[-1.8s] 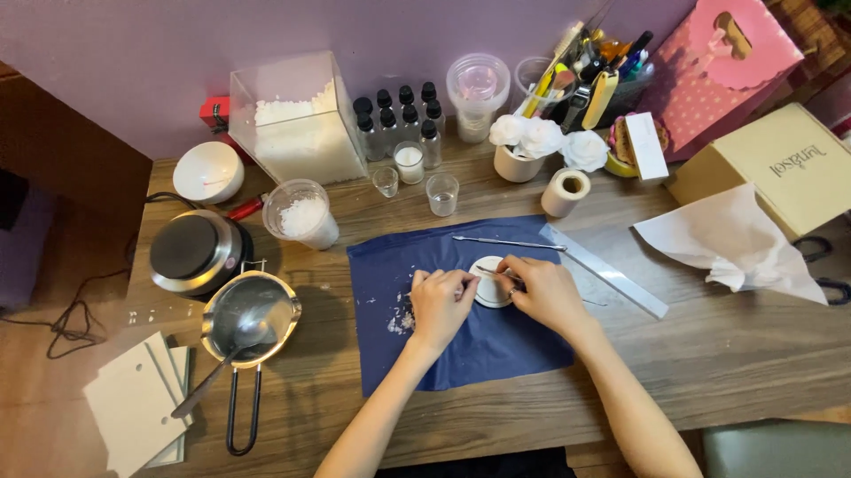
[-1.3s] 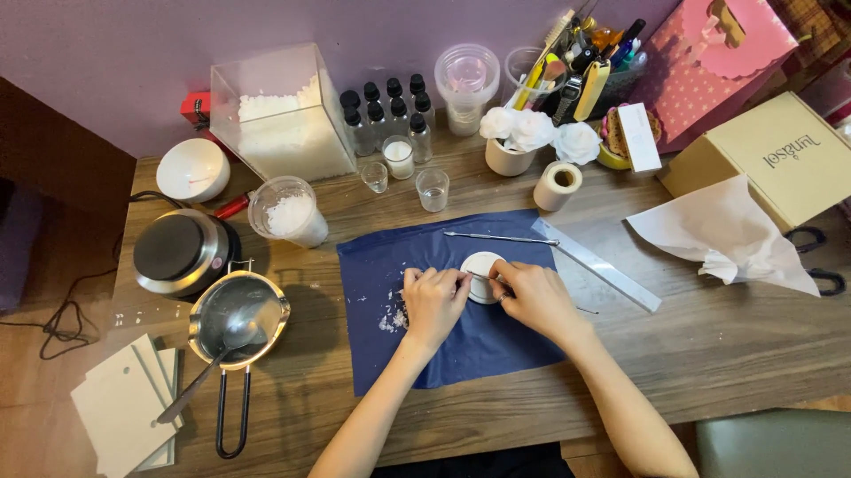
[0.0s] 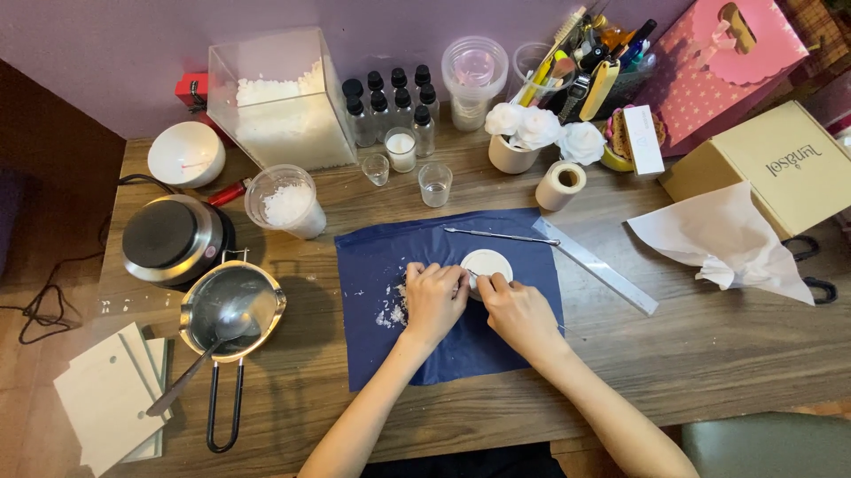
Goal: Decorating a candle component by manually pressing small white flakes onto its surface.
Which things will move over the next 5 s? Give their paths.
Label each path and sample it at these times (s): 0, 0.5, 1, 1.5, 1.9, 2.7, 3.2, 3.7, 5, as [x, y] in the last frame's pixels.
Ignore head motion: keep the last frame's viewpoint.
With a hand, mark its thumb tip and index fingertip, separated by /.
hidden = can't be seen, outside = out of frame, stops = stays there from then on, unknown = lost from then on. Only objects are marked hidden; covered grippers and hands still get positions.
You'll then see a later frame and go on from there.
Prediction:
thin metal sculpting tool: [521, 304] [522, 304] [536, 295] [520, 308] [519, 309] [533, 292] [537, 291] [540, 291] [537, 298]
left hand: [466, 279]/[463, 285] [464, 276]/[464, 277] [464, 276]/[466, 277] [464, 278]/[467, 279] [464, 278]/[466, 278] [467, 277]/[470, 268] [470, 279]/[469, 276] [471, 274]/[472, 272] [468, 280]/[465, 286]
right hand: [501, 299]/[489, 288] [497, 304]/[490, 298] [507, 289]/[503, 290] [493, 287]/[491, 302] [494, 291]/[490, 299] [499, 286]/[503, 291] [505, 282]/[506, 290] [503, 285]/[507, 288] [504, 296]/[504, 295]

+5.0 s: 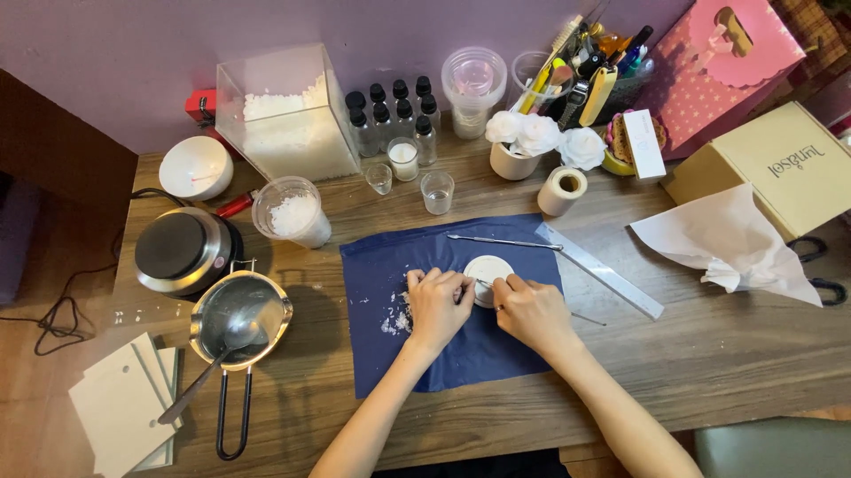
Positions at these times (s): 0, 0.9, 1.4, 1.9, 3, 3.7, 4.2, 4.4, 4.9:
thin metal sculpting tool: [540, 303] [528, 309] [523, 315] [524, 317] [541, 303] [541, 304] [537, 307] [529, 311] [522, 320]

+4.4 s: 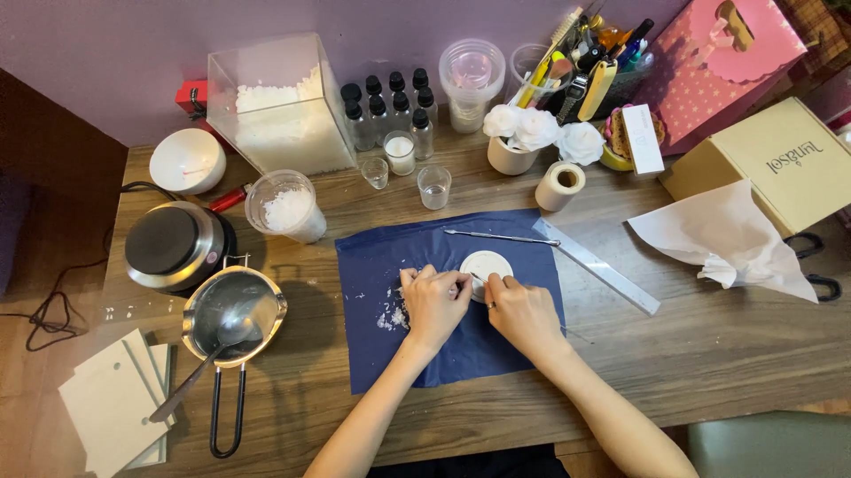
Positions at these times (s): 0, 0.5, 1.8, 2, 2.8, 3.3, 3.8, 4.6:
thin metal sculpting tool: [525, 307] [518, 316] [529, 303] [522, 297] [535, 288] [532, 289] [534, 289] [516, 309]
small white wax piece: hidden hidden hidden hidden [443, 290] [430, 268] [461, 272] [463, 275]
left hand: [468, 280]/[466, 280] [467, 283]/[466, 283] [465, 276]/[467, 274] [436, 275]/[441, 271] [447, 299]/[448, 282] [435, 272]/[433, 264] [466, 277]/[466, 267] [466, 279]/[460, 277]
right hand: [496, 293]/[500, 299] [494, 291]/[490, 305] [491, 289]/[492, 287] [485, 286]/[490, 286] [493, 274]/[496, 275] [491, 277]/[494, 277] [494, 280]/[498, 280] [497, 296]/[491, 290]

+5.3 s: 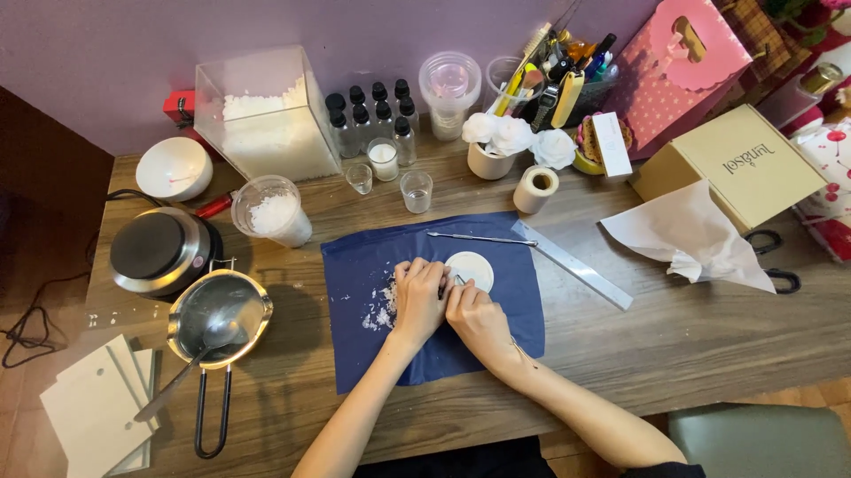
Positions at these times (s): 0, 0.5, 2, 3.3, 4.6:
thin metal sculpting tool: [495, 319] [519, 297] [518, 295] stops
right hand: [474, 285]/[472, 290] [483, 283]/[489, 288] stops

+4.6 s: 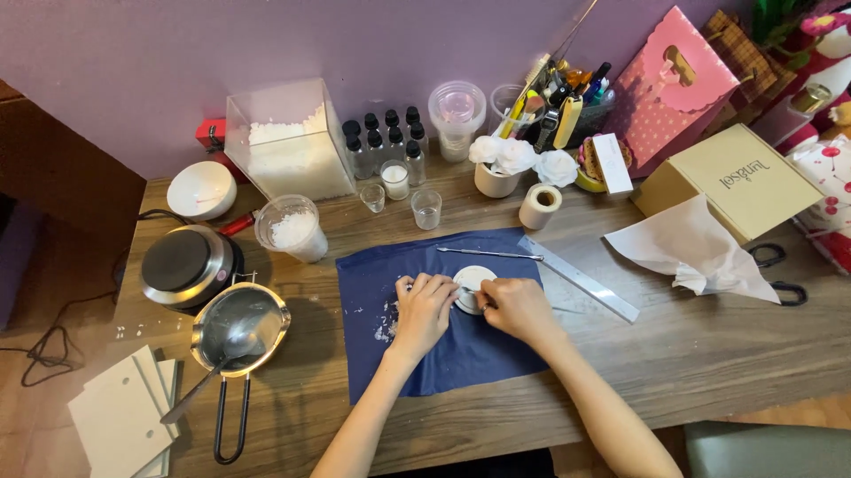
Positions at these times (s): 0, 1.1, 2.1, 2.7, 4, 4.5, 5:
thin metal sculpting tool: [523, 301] [508, 316] [524, 309] [508, 313] [523, 300] [518, 308] [518, 314]

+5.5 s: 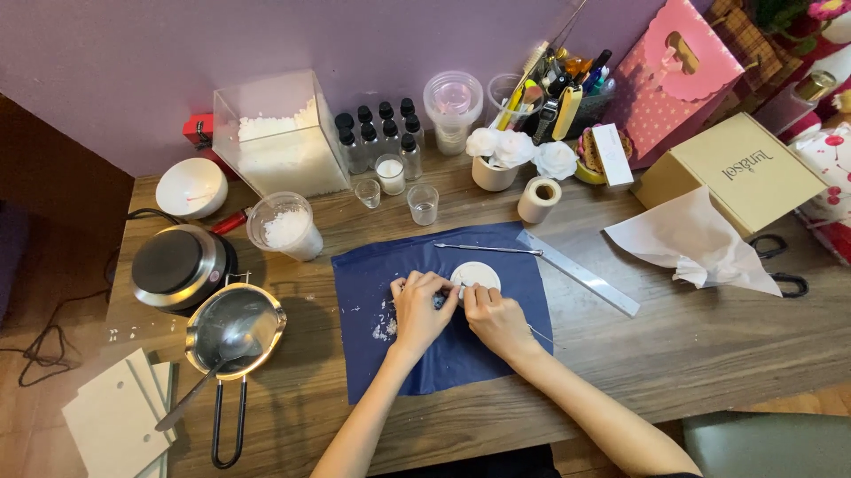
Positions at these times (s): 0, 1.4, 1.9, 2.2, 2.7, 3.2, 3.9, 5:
thin metal sculpting tool: [508, 313] [521, 295] [516, 296] [516, 296] [525, 292] [525, 302] [520, 309] [529, 297]

